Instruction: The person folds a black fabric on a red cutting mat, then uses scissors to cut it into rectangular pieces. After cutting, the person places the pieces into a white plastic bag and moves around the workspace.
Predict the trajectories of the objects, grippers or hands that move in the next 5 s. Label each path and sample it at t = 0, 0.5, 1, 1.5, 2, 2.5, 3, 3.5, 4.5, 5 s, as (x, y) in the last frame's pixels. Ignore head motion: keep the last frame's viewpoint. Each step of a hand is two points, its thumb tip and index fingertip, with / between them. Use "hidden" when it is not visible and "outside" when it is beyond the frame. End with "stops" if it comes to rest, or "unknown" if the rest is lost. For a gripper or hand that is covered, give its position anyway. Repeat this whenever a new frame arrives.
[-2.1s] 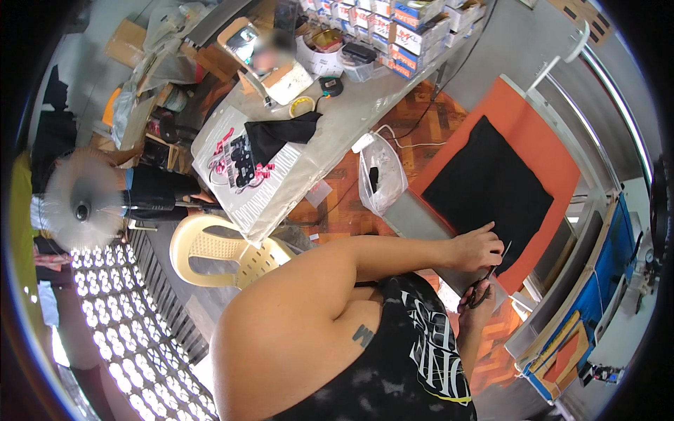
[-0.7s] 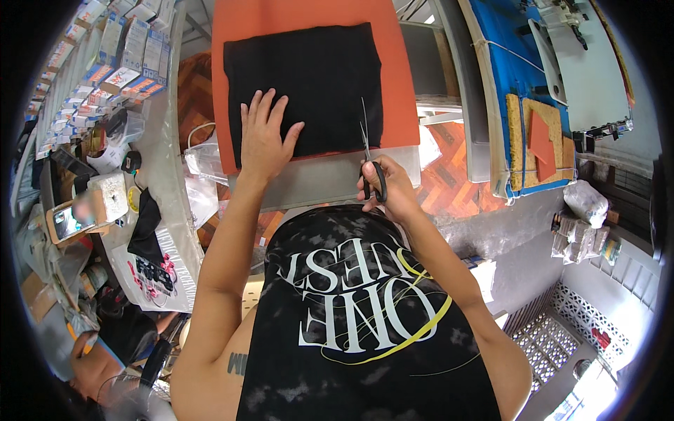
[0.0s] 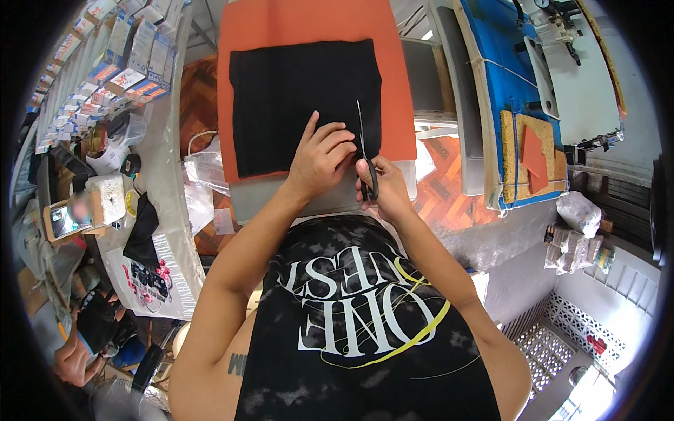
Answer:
black-handled scissors: (365, 158) (364, 154) (363, 155) (364, 145) (362, 138) (363, 134) (365, 122) (363, 119) (361, 103) (362, 99)
right hand: (357, 159)/(362, 173) (354, 156)/(362, 170) (351, 154)/(361, 169) (353, 144)/(361, 161) (351, 139)/(361, 157) (352, 130)/(361, 151) (355, 121)/(362, 141) (354, 116)/(364, 137) (350, 104)/(360, 125) (350, 97)/(362, 120)

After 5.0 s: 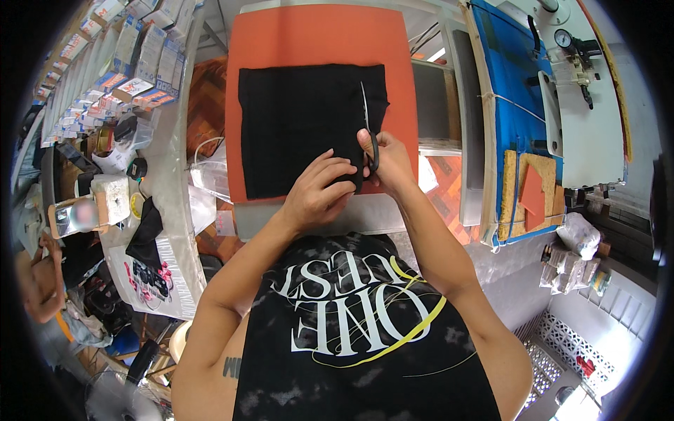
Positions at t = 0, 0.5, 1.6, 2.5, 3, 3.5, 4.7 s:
black-handled scissors: (369, 128) (370, 114) (366, 106) (366, 93) (363, 87) (377, 104) (357, 85)
left hand: (347, 192)/(350, 188) (346, 193)/(349, 188) (342, 194)/(344, 187) (287, 143)/(275, 116) (284, 142)/(265, 111) (243, 82)/(232, 77) (328, 109)/(324, 95)
right hand: (357, 127)/(367, 148) (360, 114)/(368, 136) (356, 101)/(365, 126) (357, 88)/(365, 113) (352, 85)/(365, 106) (372, 101)/(373, 121) (347, 83)/(360, 106)

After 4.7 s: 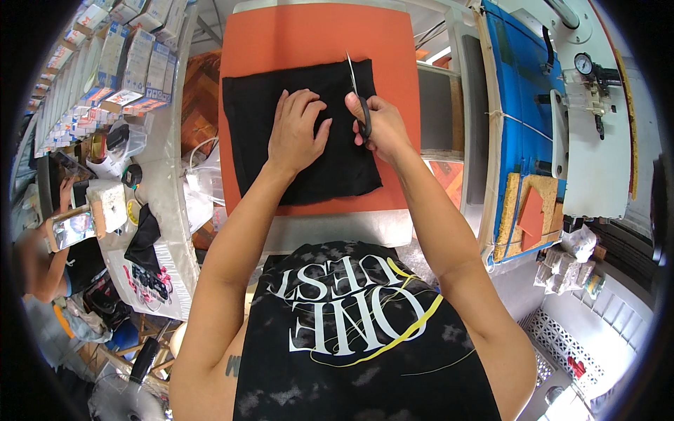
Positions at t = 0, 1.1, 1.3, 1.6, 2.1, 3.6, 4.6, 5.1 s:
black-handled scissors: (358, 97) (359, 91) (357, 84) (357, 84) (351, 77) hidden hidden hidden
black fabric piece: (302, 135) (301, 133) (301, 133) (301, 133) (301, 133) (301, 133) (299, 128) (271, 221)
left hand: (327, 121)/(323, 106) (326, 121)/(323, 107) (326, 121)/(323, 107) (326, 121)/(322, 107) (326, 122)/(322, 108) (228, 214)/(232, 222) (270, 186)/(265, 183) (267, 267)/(259, 262)
right hand: (347, 95)/(361, 118) (342, 87)/(358, 107) (341, 85)/(356, 105) (342, 81)/(360, 101) (337, 76)/(354, 95) (632, 125)/(636, 126) (598, 46)/(588, 22) (272, 259)/(266, 251)

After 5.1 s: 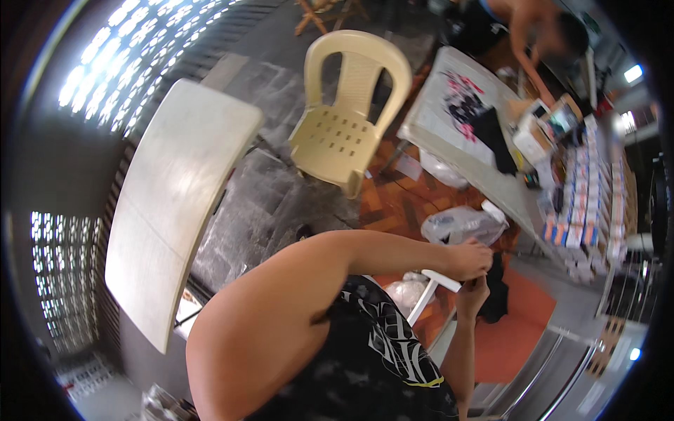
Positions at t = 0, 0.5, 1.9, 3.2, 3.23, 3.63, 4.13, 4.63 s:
black fabric piece: (493, 292) (317, 186) (291, 47) outside outside outside outside outside
left hand: (477, 274)/(479, 267) (232, 128)/(232, 124) (184, 97)/(182, 101) outside outside outside outside (526, 3)/(524, 3)
right hand: (469, 272)/(472, 270) (319, 171)/(323, 173) (293, 34)/(297, 38) outside outside outside (518, 9)/(518, 12) (540, 18)/(539, 20)

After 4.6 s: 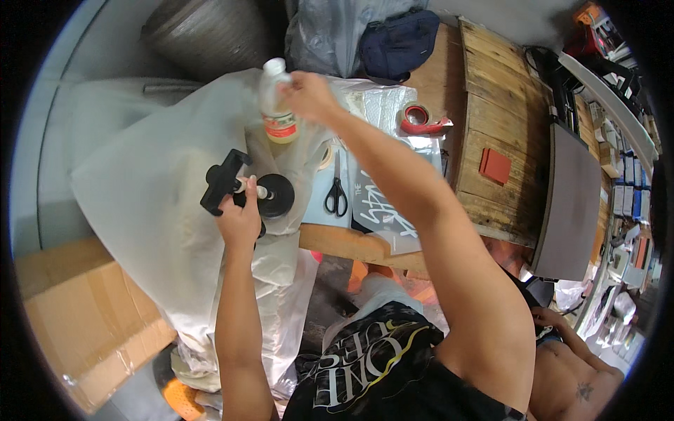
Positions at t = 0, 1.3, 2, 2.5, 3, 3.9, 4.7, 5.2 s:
black fabric piece: (256, 223) (106, 228) (129, 374) (146, 384) outside outside outside (302, 408)
black and white phone stand: (249, 189) (387, 99) stops
plastic bottle with red and yellow label: (278, 105) (443, 90) stops
large cardboard box: (90, 316) (90, 316) (90, 316) (94, 324) outside outside outside outside
large translucent white sheet: (211, 205) (212, 186) (216, 216) (225, 245) stops
left hand: (254, 178)/(247, 178) (80, 185)/(79, 188) (119, 385)/(113, 385) (124, 385)/(106, 386) outside outside outside (341, 418)/(337, 419)
right hand: (277, 86)/(288, 90) (237, 143)/(230, 133) (47, 223)/(48, 201) (29, 255)/(29, 234) unknown

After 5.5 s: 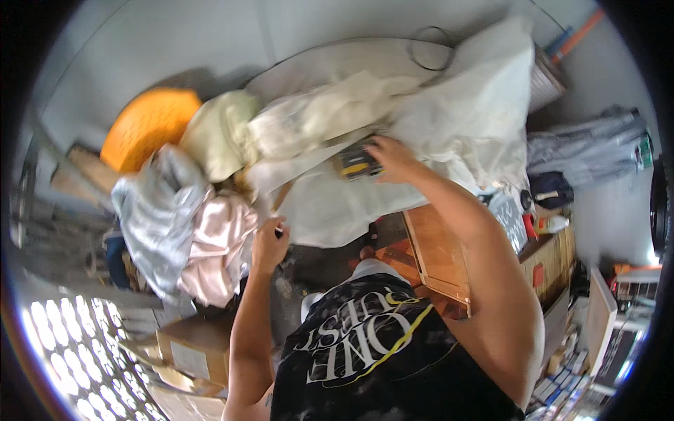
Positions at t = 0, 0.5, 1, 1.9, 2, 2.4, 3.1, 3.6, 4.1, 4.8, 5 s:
black fabric piece: (279, 233) (294, 203) (303, 199) (207, 138) (225, 136) (296, 133) (186, 141) (187, 171) (417, 122) hidden hidden
yellow and black tool case: (359, 159) (376, 177) (473, 236) (479, 236) stops
large translucent white sheet: (432, 132) (432, 132) (432, 132) (432, 132) (427, 135) (434, 134) (403, 129) (427, 115) (445, 130) (440, 111) (448, 106)
small white sheet: (321, 200) (331, 204) (366, 185) (248, 63) (189, 82) (171, 134) (171, 134) hidden hidden hidden hidden
plastic-wrapped cream bundle: (305, 119) (305, 119) (305, 119) (305, 119) (305, 119) (307, 113) (215, 87) (164, 160) (190, 135) hidden hidden
left hand: (282, 230)/(278, 221) (301, 187)/(289, 165) (299, 174)/(299, 171) (200, 98)/(188, 103) (159, 122)/(150, 122) (305, 139)/(300, 114) (171, 97)/(174, 92) (192, 165)/(186, 164) (428, 127)/(433, 74) outside outside
right hand: (379, 179)/(369, 145) (380, 206)/(368, 159) (460, 255)/(486, 238) (371, 182)/(374, 160) (357, 179)/(358, 152) (381, 169)/(372, 160) (422, 169)/(414, 158) (544, 134)/(538, 123) (566, 198)/(556, 184) (522, 17)/(519, 24) (526, 21)/(523, 21)

